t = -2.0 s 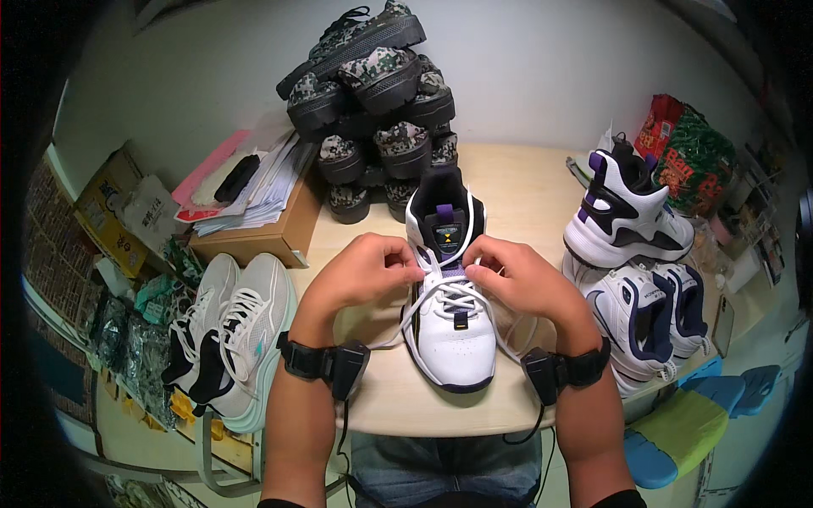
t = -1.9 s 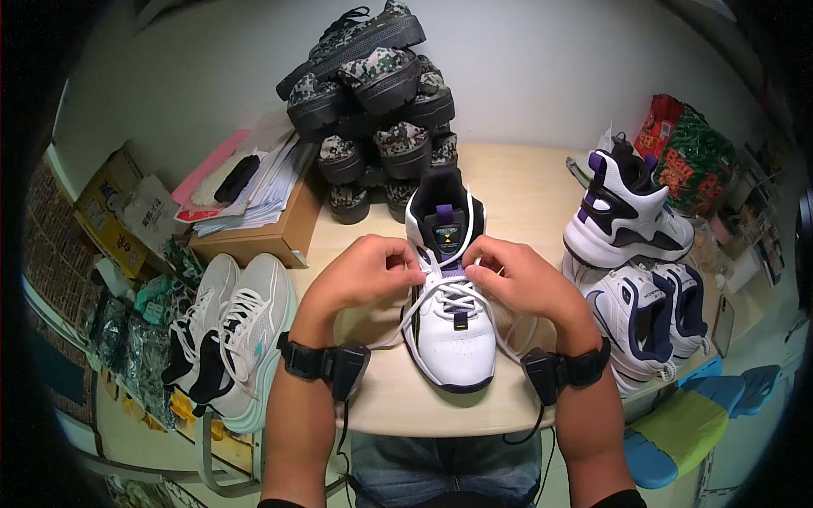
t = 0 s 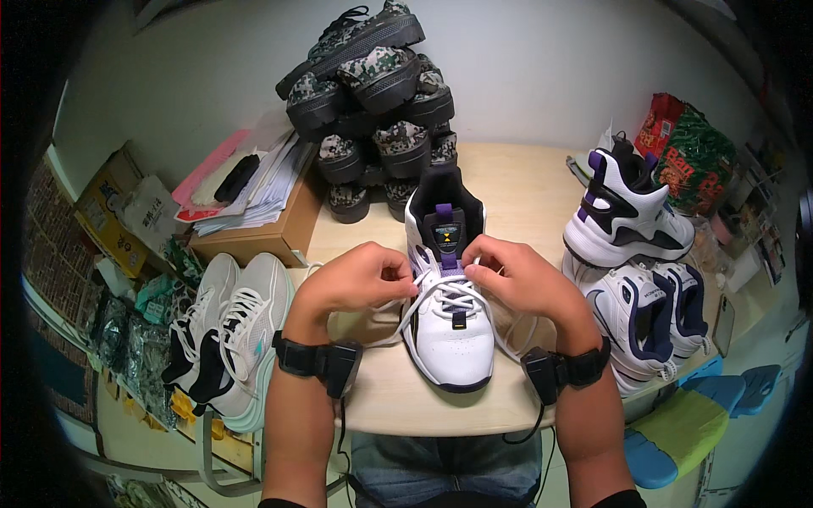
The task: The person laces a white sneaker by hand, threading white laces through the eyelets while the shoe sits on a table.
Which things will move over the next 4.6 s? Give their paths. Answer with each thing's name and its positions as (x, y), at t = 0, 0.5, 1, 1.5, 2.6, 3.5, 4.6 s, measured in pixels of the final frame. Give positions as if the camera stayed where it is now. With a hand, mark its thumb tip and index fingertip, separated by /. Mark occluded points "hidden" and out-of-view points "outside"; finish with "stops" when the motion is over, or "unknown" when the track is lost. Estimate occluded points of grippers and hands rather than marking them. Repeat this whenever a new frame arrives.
white shoelace: (446, 283) (448, 287) (449, 280) (453, 268) (448, 272) (458, 273) (459, 278)
left hand: (414, 283)/(404, 284) (418, 283)/(399, 284) (413, 260)/(397, 273) (405, 175)/(409, 184) (430, 241)/(422, 215) (427, 234)/(422, 201) (434, 232)/(434, 202)
right hand: (468, 271)/(469, 262) (469, 289)/(476, 268) (484, 269)/(488, 272) (484, 198)/(476, 192) (464, 286)/(470, 279) (486, 272)/(492, 270) (491, 280)/(495, 278)

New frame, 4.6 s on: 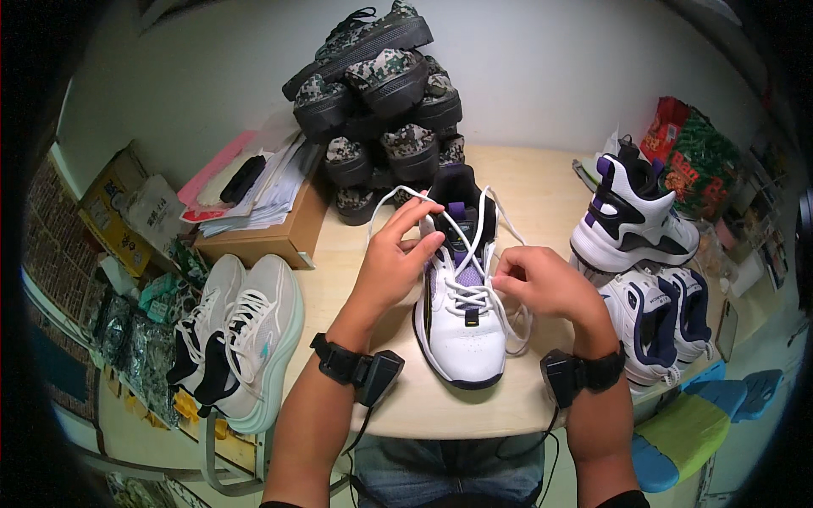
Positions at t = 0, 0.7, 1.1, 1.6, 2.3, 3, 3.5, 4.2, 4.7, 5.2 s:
right hand: (498, 284)/(502, 282) (498, 280)/(504, 281) (497, 282)/(501, 281) (501, 284)/(505, 282) (506, 293)/(512, 290) (508, 301)/(511, 296) (501, 296)/(504, 293) (505, 296)/(506, 295) (495, 285)/(500, 283) (503, 297)/(506, 293)

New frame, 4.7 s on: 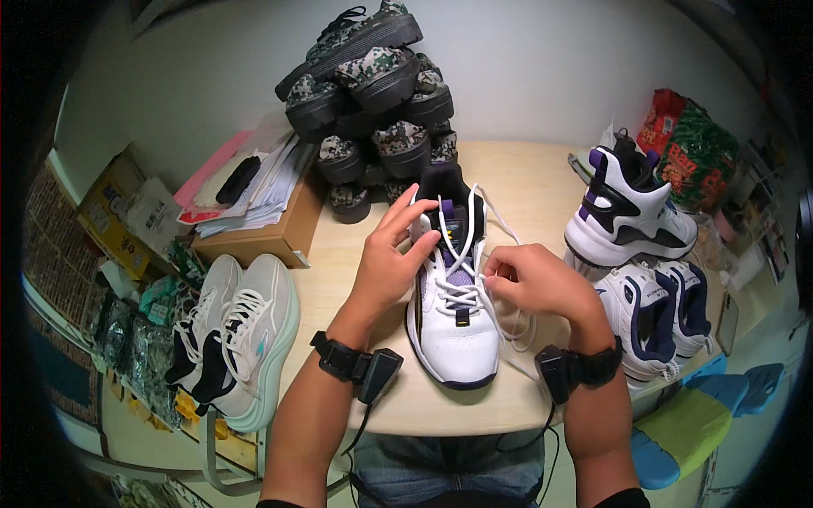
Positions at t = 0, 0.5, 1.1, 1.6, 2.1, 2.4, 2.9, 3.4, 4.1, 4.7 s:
white shoelace: (461, 284) (463, 286) (462, 290) (462, 290) (461, 292) (456, 290) (444, 284) stops
left hand: (435, 233)/(436, 200) (433, 233)/(435, 200) (433, 233)/(435, 199) (431, 229)/(431, 197) (450, 292)/(451, 282) (443, 276)/(426, 280) (409, 253)/(390, 268) (374, 290)/(359, 283) (376, 265)/(365, 267) (385, 274)/(371, 271)
right hand: (490, 280)/(496, 278) (499, 293)/(502, 288) (507, 301)/(510, 300) (515, 295)/(522, 294) (477, 269)/(477, 261) (477, 267)/(479, 262) (469, 260)/(473, 256) stops

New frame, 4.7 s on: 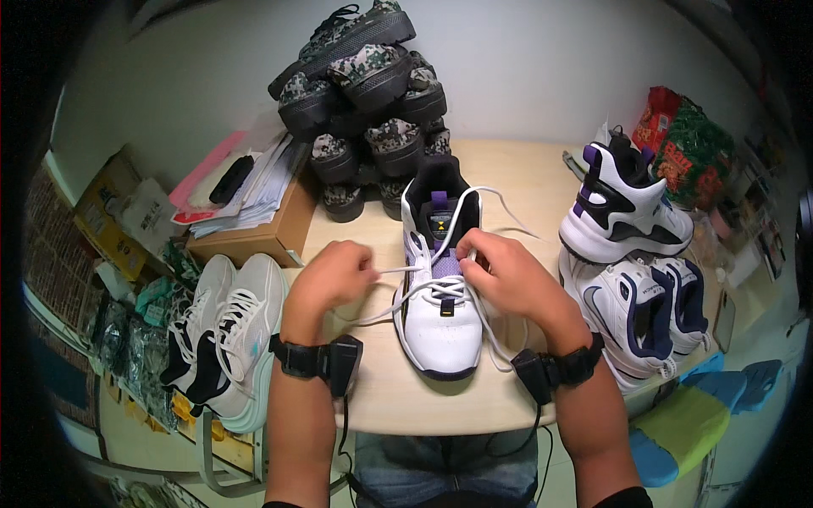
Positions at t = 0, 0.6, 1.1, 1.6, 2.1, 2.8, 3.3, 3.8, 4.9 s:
left hand: (379, 273)/(365, 270) (420, 271)/(410, 267) (365, 266)/(357, 265) (416, 272)/(406, 271) (382, 273)/(373, 268) (401, 267)/(391, 278) (367, 253)/(357, 268) (420, 292)/(405, 284) (364, 290)/(361, 279)
right hand: (465, 263)/(467, 253) (466, 263)/(466, 254) (466, 263)/(467, 255) (466, 263)/(466, 254) (465, 263)/(466, 254) (464, 262)/(465, 254) (464, 263)/(465, 254) (464, 297)/(484, 290) (470, 262)/(477, 262)

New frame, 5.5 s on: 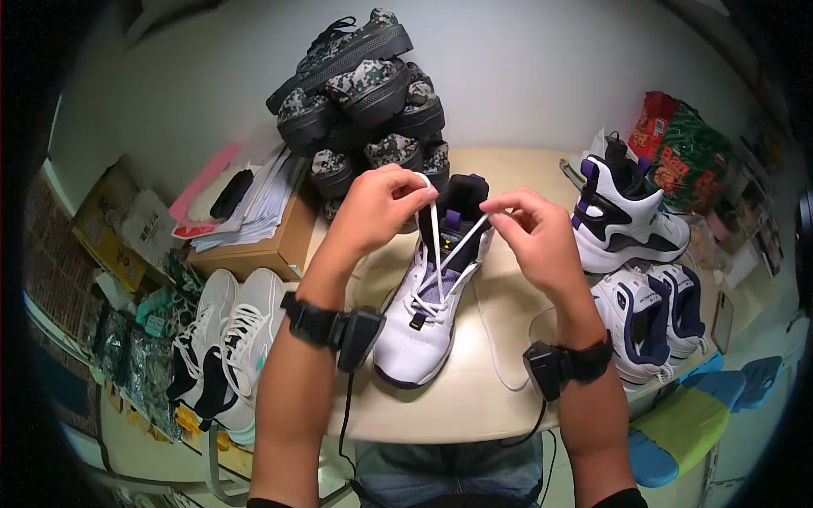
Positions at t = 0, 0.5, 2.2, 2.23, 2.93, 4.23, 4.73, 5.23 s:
white sneaker with purple and black trim: (429, 287) (441, 292) (441, 295) (444, 295) (445, 294) (441, 292) (444, 291) (436, 289)
white shoelace: (438, 273) (445, 278) (443, 285) (445, 285) (450, 287) (447, 294) stops
left hand: (431, 191)/(425, 192) (431, 201)/(421, 205) (414, 235)/(405, 225) (416, 235)/(407, 225) (412, 240)/(407, 210) (431, 246)/(416, 192) (426, 244)/(419, 207) (422, 239)/(415, 209)
right hand: (492, 218)/(483, 208) (486, 208)/(472, 201) (464, 328)/(479, 321) (467, 324)/(484, 320) (480, 302)/(491, 304) (480, 305)/(488, 296) (486, 306)/(489, 298) (499, 313)/(506, 309)

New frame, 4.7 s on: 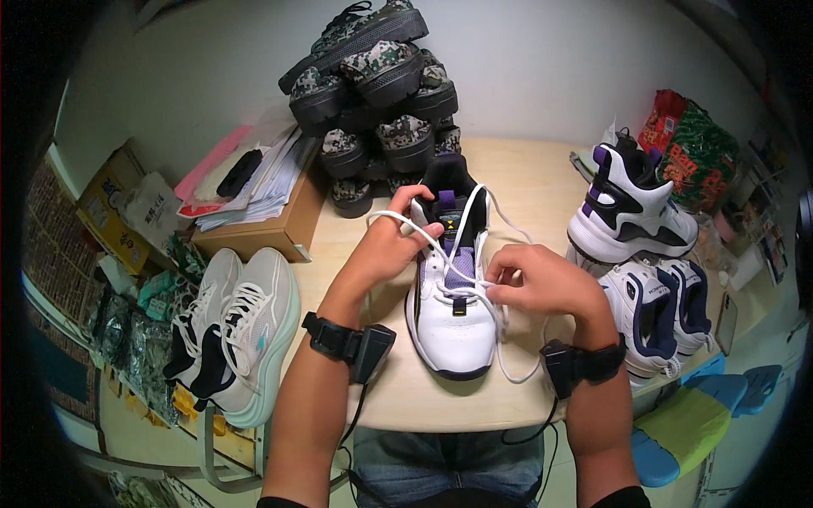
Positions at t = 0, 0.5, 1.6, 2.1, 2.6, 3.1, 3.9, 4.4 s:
right hand: (495, 292)/(498, 284) (507, 301)/(514, 298) (485, 292)/(491, 281) (494, 296)/(498, 285) (504, 305)/(510, 296) (502, 296)/(507, 290) (502, 300)/(512, 297) (498, 299)/(504, 296)

